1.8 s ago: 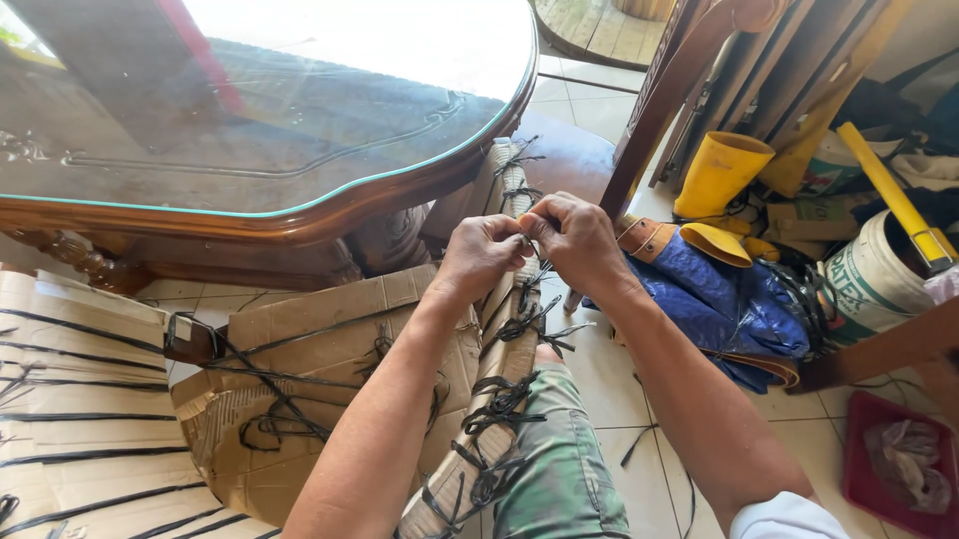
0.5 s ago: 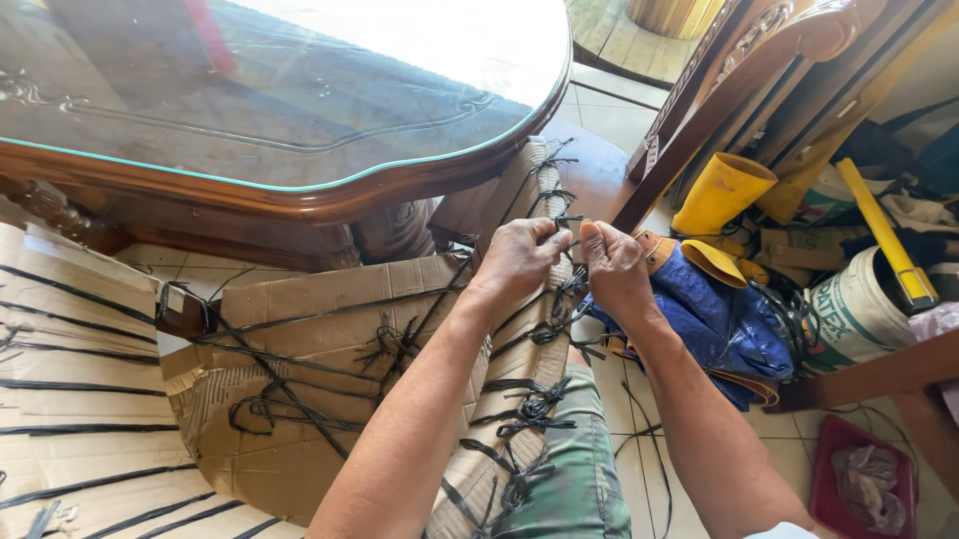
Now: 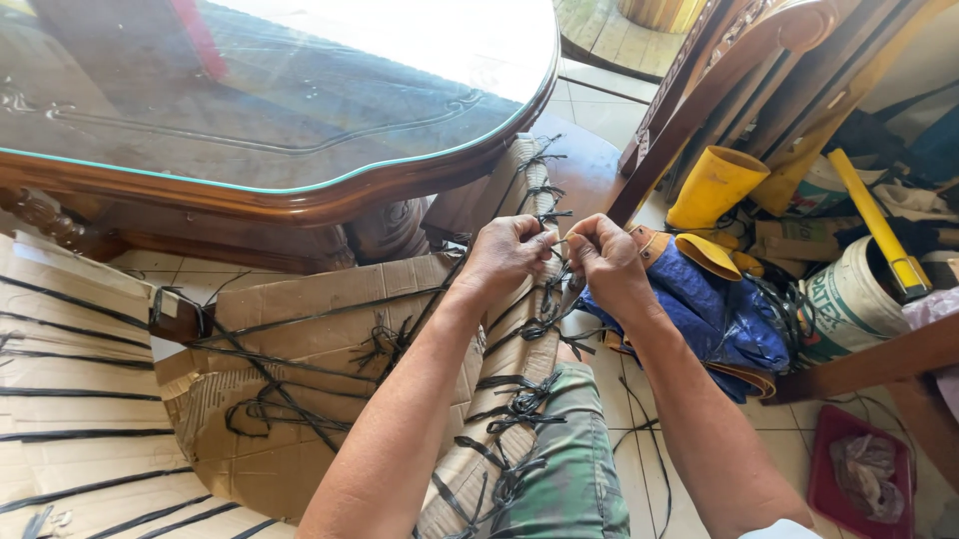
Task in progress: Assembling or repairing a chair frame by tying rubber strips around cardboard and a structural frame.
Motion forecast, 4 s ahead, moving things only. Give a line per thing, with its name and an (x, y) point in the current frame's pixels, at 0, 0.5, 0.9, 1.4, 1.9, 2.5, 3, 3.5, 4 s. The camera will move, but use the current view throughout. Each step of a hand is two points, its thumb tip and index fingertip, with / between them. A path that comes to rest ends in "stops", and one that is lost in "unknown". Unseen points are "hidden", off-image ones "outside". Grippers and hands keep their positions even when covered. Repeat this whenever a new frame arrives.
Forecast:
thin tying strip: (559, 244) (546, 239) (540, 239) (519, 249) (549, 241) (537, 244) (540, 252) stops
left hand: (551, 239)/(552, 247) (542, 231)/(547, 242) (541, 227)/(542, 238) (513, 219)/(512, 218) (548, 250)/(543, 259) (522, 231)/(523, 250) (517, 242)/(511, 264) (530, 213)/(525, 242) (530, 251)/(523, 260)
right hand: (572, 237)/(569, 243) (545, 243)/(545, 230) (543, 248)/(547, 232) (534, 252)/(534, 252) (552, 237)/(547, 245) (546, 244)/(551, 250) (563, 247)/(568, 263) (560, 242)/(562, 261) (558, 241)/(558, 261)

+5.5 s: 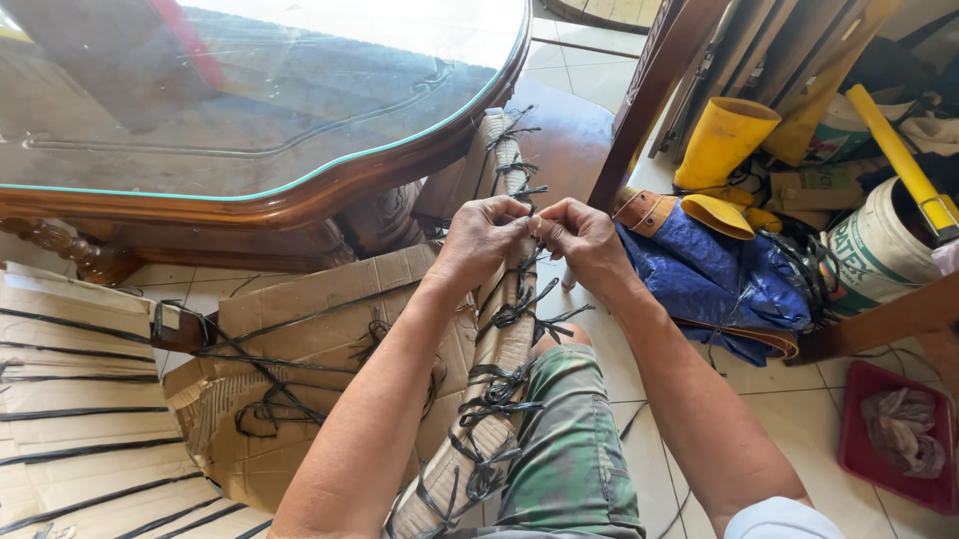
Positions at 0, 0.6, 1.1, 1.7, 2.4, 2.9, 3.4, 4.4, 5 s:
thin tying strip: (533, 229) (537, 232) (534, 239) (526, 222) (516, 229) stops
left hand: (535, 227)/(535, 217) (528, 217)/(521, 216) (521, 233)/(512, 210) (508, 219)/(520, 219) (506, 223)/(515, 221) (511, 225)/(511, 220) (509, 225)/(507, 218) (510, 229)/(515, 220) (507, 229)/(505, 222)
right hand: (537, 221)/(537, 219) (549, 227)/(551, 238) (547, 239)/(547, 249) (534, 215)/(518, 217) (517, 230)/(512, 222) (521, 232)/(510, 221) (518, 234)/(509, 226) (516, 237)/(516, 225) (524, 241)/(522, 227)

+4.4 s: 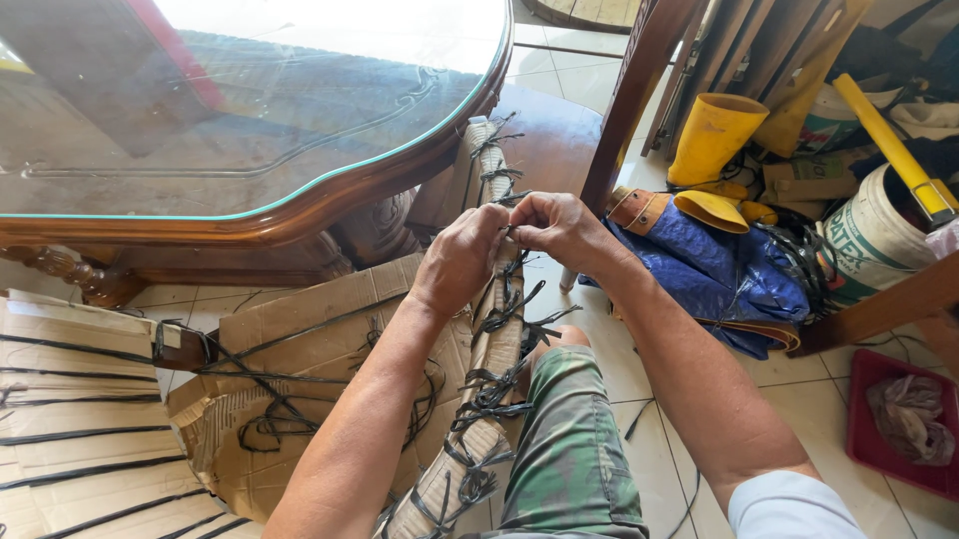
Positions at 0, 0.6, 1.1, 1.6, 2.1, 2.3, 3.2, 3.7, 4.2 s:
left hand: (503, 231)/(508, 222) (500, 231)/(498, 224) (501, 237)/(490, 219) (496, 237)/(488, 220) (485, 236)/(477, 217) (486, 235)/(476, 216) (481, 242)/(479, 221) (498, 253)/(497, 231) (497, 239)/(491, 238)
right hand: (511, 238)/(511, 227) (519, 242)/(517, 228) (521, 242)/(517, 227) (522, 240)/(519, 226) (528, 229)/(520, 218) (519, 231)/(513, 222) (521, 225)/(523, 233) stops

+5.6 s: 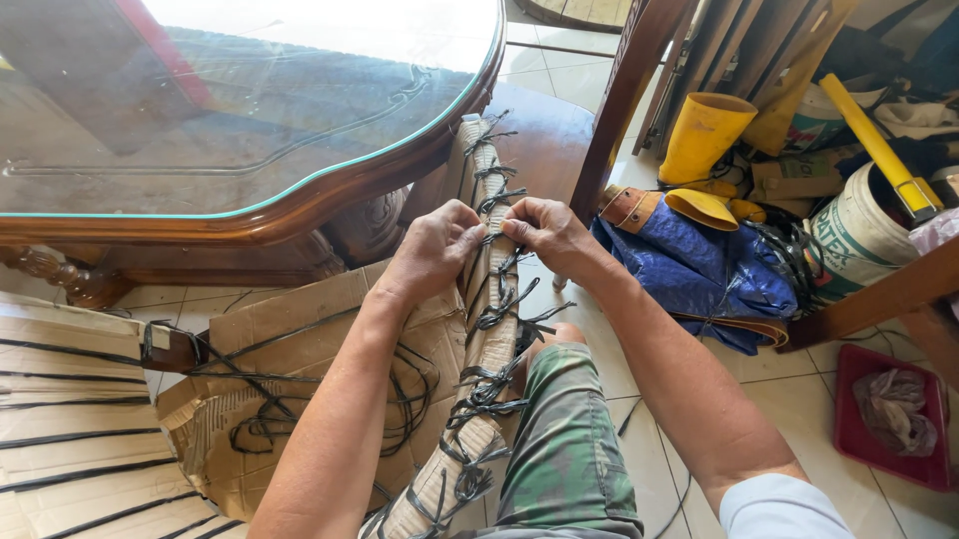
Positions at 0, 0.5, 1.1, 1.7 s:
left hand: (483, 239)/(482, 235) (481, 249)/(479, 258) (441, 242)/(437, 238) (249, 331)/(252, 333)
right hand: (503, 226)/(503, 226) (506, 221)/(506, 232) (533, 193)/(524, 190) (290, 268)/(280, 256)

